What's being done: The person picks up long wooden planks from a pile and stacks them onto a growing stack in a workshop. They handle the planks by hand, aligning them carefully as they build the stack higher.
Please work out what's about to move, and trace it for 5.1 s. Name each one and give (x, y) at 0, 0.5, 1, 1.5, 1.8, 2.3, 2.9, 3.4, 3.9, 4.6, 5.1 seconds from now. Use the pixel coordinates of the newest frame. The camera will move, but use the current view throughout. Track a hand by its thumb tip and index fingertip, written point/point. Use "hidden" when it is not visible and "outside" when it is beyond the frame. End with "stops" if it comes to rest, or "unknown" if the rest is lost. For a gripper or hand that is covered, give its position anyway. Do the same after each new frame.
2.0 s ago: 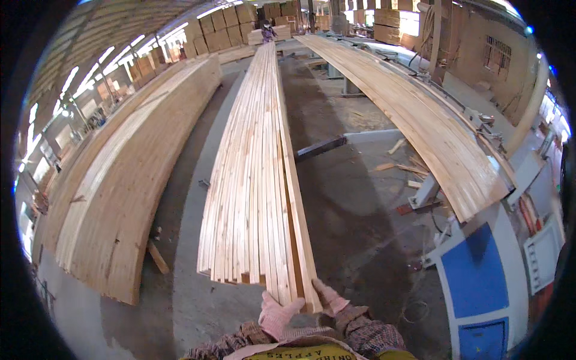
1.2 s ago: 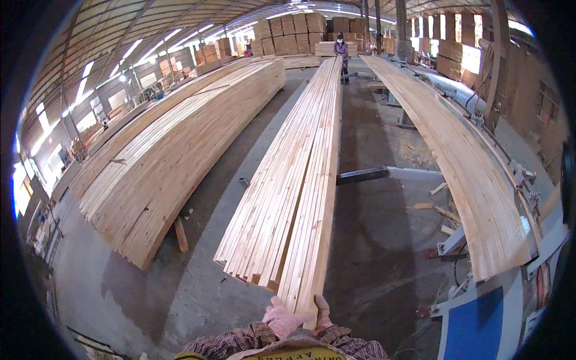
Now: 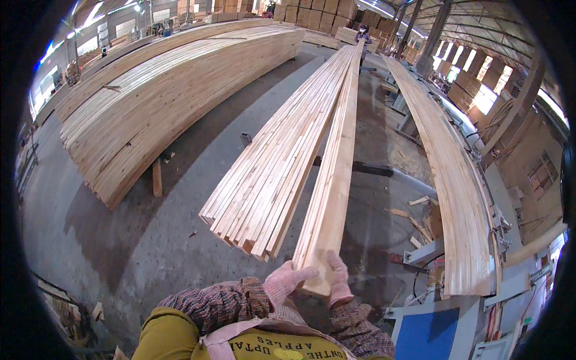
bundle of long wooden planks: (333, 189) (268, 126) (152, 98) (105, 90) (93, 80) (85, 91) (88, 96) (76, 94) (75, 101) (69, 100) (67, 98)
left hand: (315, 269)/(306, 272) (236, 181)/(247, 203) (133, 140)/(139, 152) (89, 115)/(94, 122) (74, 98)/(79, 99) (75, 108)/(78, 114) (77, 111)/(82, 113) (62, 124)/(62, 126) (68, 136)/(70, 134) (65, 119)/(68, 120) (62, 122)/(65, 122)
right hand: (330, 250)/(314, 248) (258, 163)/(250, 166) (141, 131)/(145, 138) (96, 108)/(99, 112) (80, 94)/(83, 97) (80, 106)/(80, 108) (81, 108)/(83, 109) (72, 112)/(78, 115) (71, 110)/(75, 111) (69, 114)/(73, 117) (61, 117)/(64, 119)

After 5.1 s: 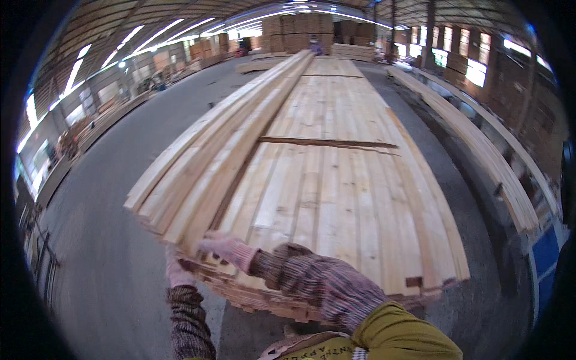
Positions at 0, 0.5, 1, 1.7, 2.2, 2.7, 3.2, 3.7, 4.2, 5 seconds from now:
bundle of long wooden planks: (234, 160) (239, 109) stops
left hand: (170, 248)/(178, 242) (351, 338)/(354, 333) (412, 309)/(410, 308) (503, 276)/(501, 279) (517, 257)/(515, 260) (519, 240)/(518, 243) (512, 232)/(510, 235) (518, 226)/(514, 227) (515, 228)/(516, 230) (517, 231)/(514, 235)
right hand: (201, 243)/(201, 241) (419, 299)/(410, 301) (449, 345)/(445, 346) (490, 317)/(488, 318) (514, 273)/(510, 276) (520, 250)/(517, 251) (518, 226)/(514, 231) (512, 220)/(507, 226) stops

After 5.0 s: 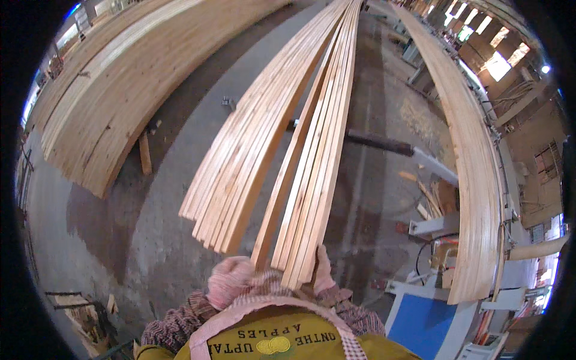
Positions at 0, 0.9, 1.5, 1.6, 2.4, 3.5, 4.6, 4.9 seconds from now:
bundle of long wooden planks: (320, 171) (320, 139) (301, 144) (296, 139) (138, 81) hidden hidden hidden
left hand: (248, 264)/(246, 263) (297, 256)/(263, 224) (271, 259)/(257, 233) (270, 262)/(259, 238) (133, 160)/(158, 167) unknown
right hand: (320, 244)/(300, 241) (311, 236)/(293, 231) (279, 246)/(266, 240) (275, 250)/(265, 244) (146, 162)/(165, 154) unknown

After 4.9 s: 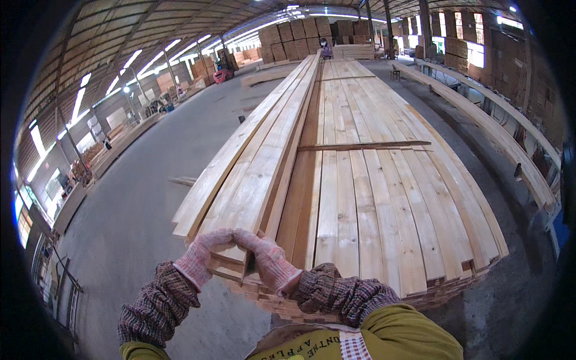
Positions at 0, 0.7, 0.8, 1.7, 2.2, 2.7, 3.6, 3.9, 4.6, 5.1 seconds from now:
bundle of long wooden planks: (270, 160) (250, 189) (252, 188) (249, 176) (272, 127) stops
left hand: (227, 246)/(233, 233) (235, 293)/(203, 261) (247, 282)/(216, 248) (241, 271)/(229, 250) (283, 288)/(273, 271) unknown
right hand: (239, 227)/(240, 238) (250, 250)/(266, 235) (266, 238)/(280, 224) (258, 227)/(263, 217) (393, 321)/(385, 319) (470, 349)/(465, 346) (521, 317)/(516, 318) unknown

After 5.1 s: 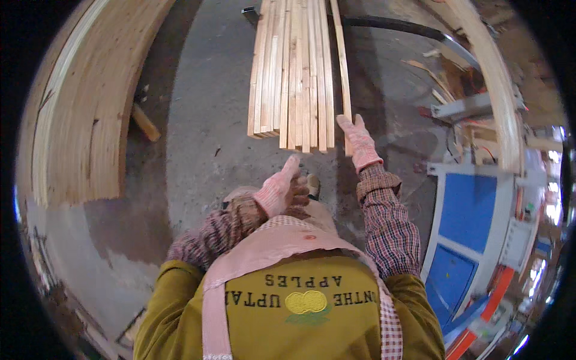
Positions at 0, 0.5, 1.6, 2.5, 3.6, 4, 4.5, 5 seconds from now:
bundle of long wooden planks: (324, 72) (327, 57) (336, 13) outside (69, 56) hidden hidden hidden
left hand: (294, 158)/(304, 174) (296, 139)/(308, 139) (324, 150)/(303, 146) (415, 70)/(404, 92) (65, 128)/(78, 123) (31, 156)/(39, 158) unknown
right hand: (338, 128)/(351, 112) (323, 122)/(330, 114) (342, 109)/(321, 116) (420, 26)/(365, 24) (65, 95)/(78, 91) unknown

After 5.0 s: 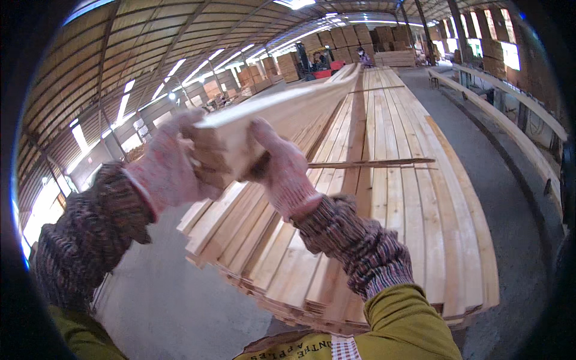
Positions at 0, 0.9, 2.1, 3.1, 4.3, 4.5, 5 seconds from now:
bundle of long wooden planks: (284, 108) (219, 155) (201, 127) (199, 173) (197, 173) (203, 168) (217, 165)
left hand: (201, 109)/(216, 147) (156, 175)/(177, 193) (144, 143)/(162, 151) (178, 199)/(191, 206) (168, 206)/(166, 189) (194, 202)/(192, 177) (194, 197)/(193, 179)
right hand: (262, 122)/(242, 140) (191, 178)/(201, 179) (170, 144)/(176, 147) (177, 195)/(183, 199) (202, 228)/(216, 212) (200, 228)/(214, 212) (283, 297)/(306, 283)

